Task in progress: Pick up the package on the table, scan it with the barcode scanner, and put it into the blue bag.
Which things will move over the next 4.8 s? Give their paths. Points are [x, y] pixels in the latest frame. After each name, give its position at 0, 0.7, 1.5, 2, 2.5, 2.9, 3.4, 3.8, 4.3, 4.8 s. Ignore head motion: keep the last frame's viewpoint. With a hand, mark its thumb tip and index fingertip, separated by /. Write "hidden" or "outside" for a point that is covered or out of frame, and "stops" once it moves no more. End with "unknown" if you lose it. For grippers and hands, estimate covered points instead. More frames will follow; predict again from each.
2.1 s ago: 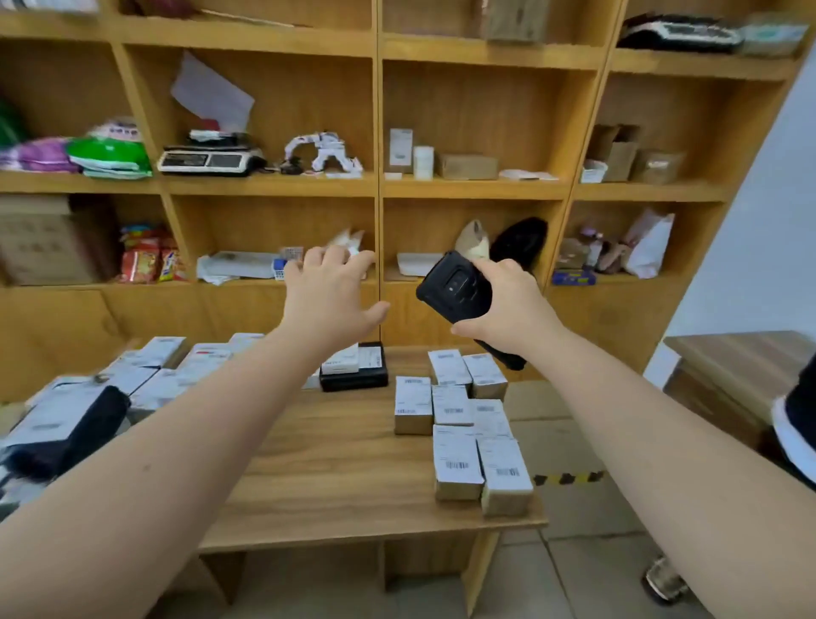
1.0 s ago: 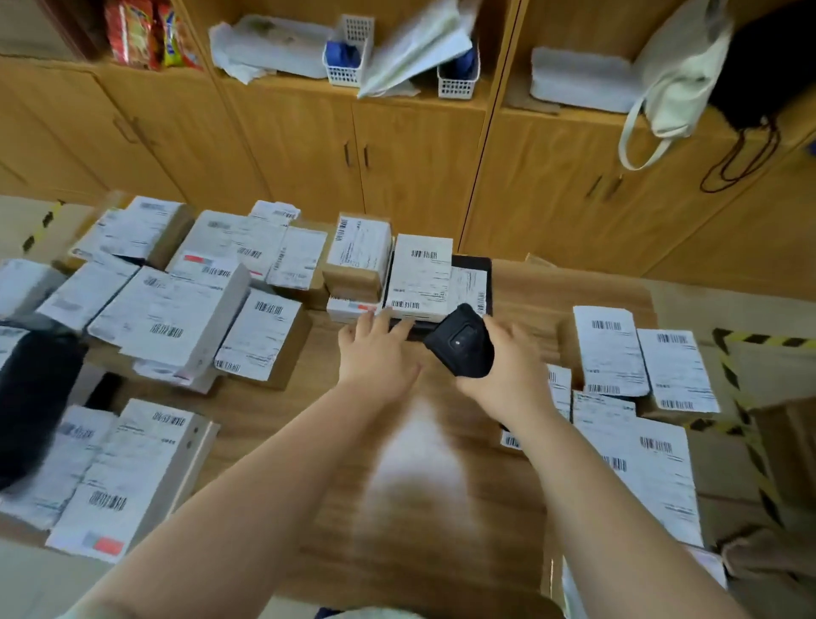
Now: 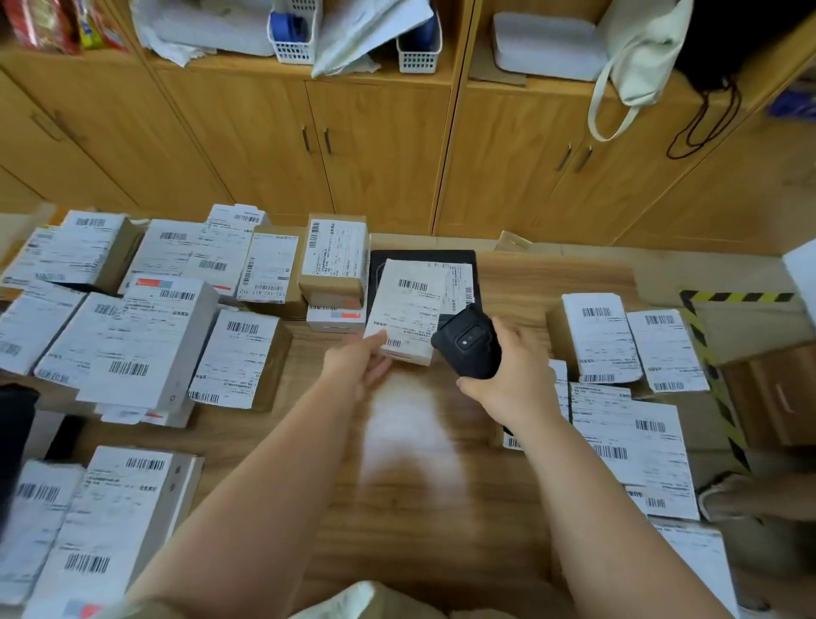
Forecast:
black handheld barcode scanner: [468, 342] [483, 390] [555, 537] outside hidden hidden hidden outside outside outside
flat white labeled box: [407, 310] [353, 397] [448, 448] outside hidden hidden hidden outside outside outside
left hand: [388, 336]/[379, 340] [335, 455]/[303, 428] [412, 480]/[408, 475] outside unknown
right hand: [458, 379]/[487, 316] [490, 432]/[503, 336] [512, 577]/[557, 538] outside unknown

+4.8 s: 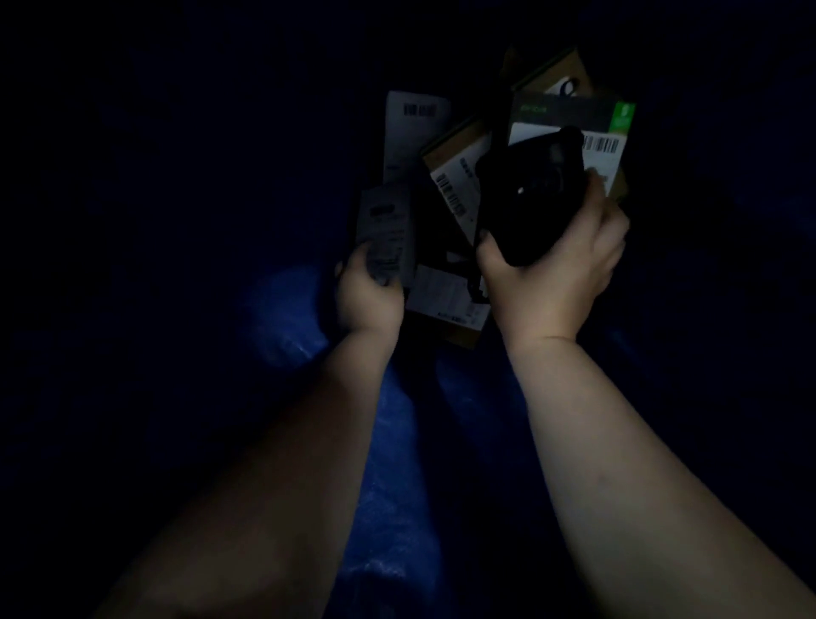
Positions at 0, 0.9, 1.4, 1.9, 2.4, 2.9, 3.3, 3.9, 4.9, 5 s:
black handheld barcode scanner: [532, 194] hidden hidden hidden hidden hidden hidden outside outside outside
flat white labeled box: [386, 234] [378, 286] [378, 286] [378, 286] hidden hidden hidden hidden hidden hidden

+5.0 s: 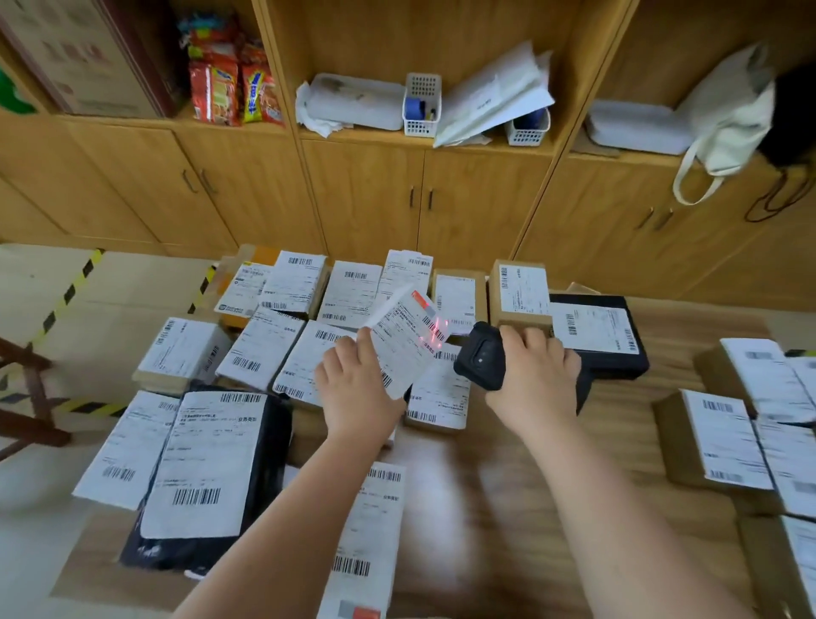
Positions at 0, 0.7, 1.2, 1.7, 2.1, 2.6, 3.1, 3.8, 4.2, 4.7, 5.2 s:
black handheld barcode scanner: [485, 357] outside hidden hidden hidden hidden hidden hidden outside outside hidden
white box with red-marked label: [405, 340] [750, 520] outside hidden hidden hidden hidden hidden outside outside outside
left hand: [404, 390]/[359, 327] [725, 572]/[709, 458] outside unknown
right hand: [491, 388]/[503, 327] outside unknown

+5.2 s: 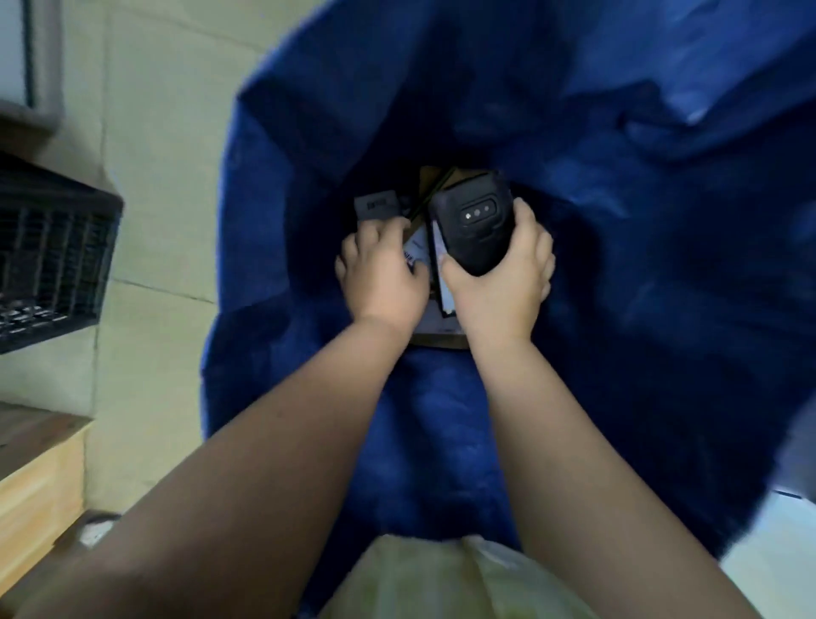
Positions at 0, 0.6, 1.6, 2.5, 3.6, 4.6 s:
black handheld barcode scanner: [473, 222] hidden hidden outside outside outside
white box with red-marked label: [381, 270] [386, 292] stops

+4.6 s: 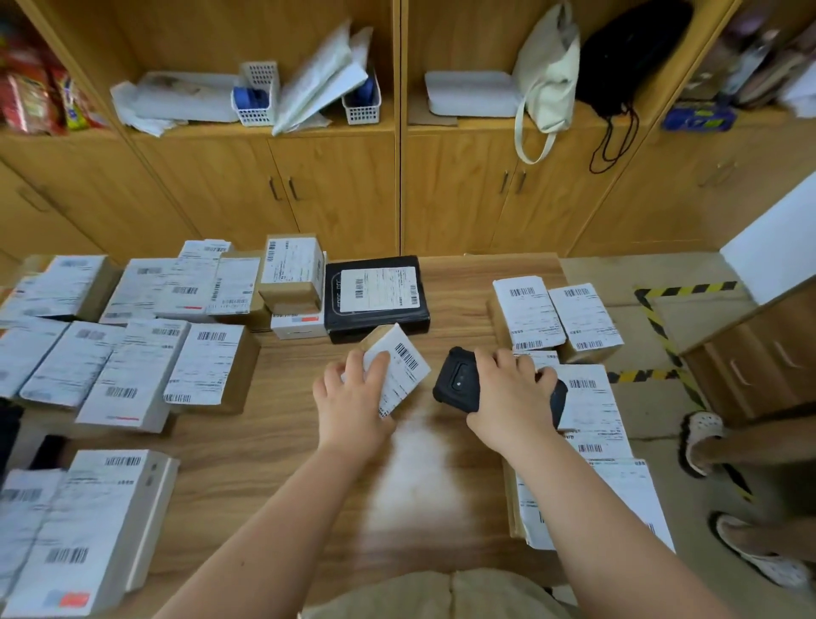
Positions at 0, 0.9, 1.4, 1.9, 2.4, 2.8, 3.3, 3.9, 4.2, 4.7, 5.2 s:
black handheld barcode scanner: [462, 380] [719, 442] hidden hidden hidden hidden hidden outside outside outside hidden
small brown box with white label: [393, 368] [602, 376] outside hidden hidden hidden outside outside outside outside outside
left hand: [385, 430]/[378, 364] [619, 435]/[611, 357] outside unknown
right hand: [476, 407]/[476, 352] [688, 475]/[739, 429] unknown

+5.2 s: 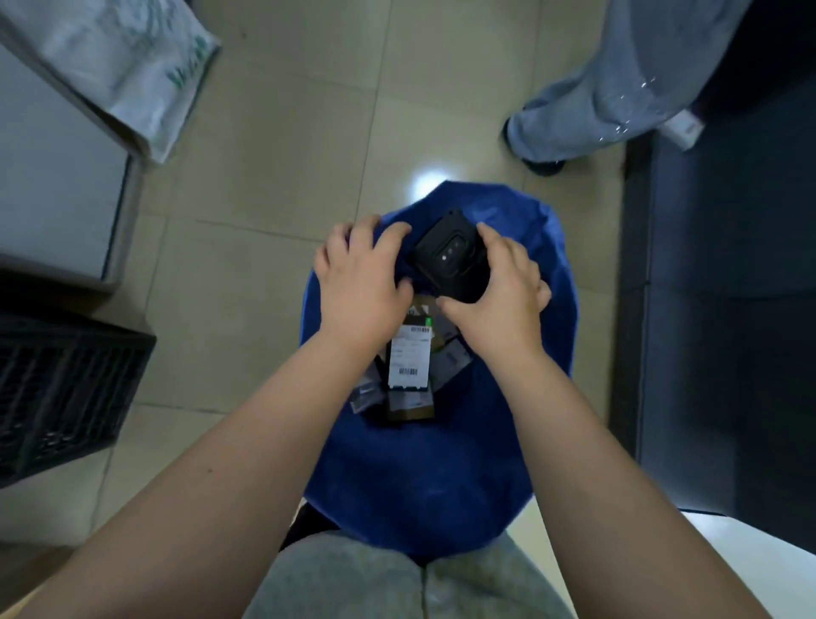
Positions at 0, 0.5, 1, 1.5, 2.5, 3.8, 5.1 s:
black handheld barcode scanner: [451, 257] [484, 208] outside hidden hidden outside outside
left hand: [403, 280]/[399, 224] [359, 250]/[305, 156] outside unknown
right hand: [439, 295]/[481, 220] [479, 287]/[524, 125] outside/[272, 614] unknown

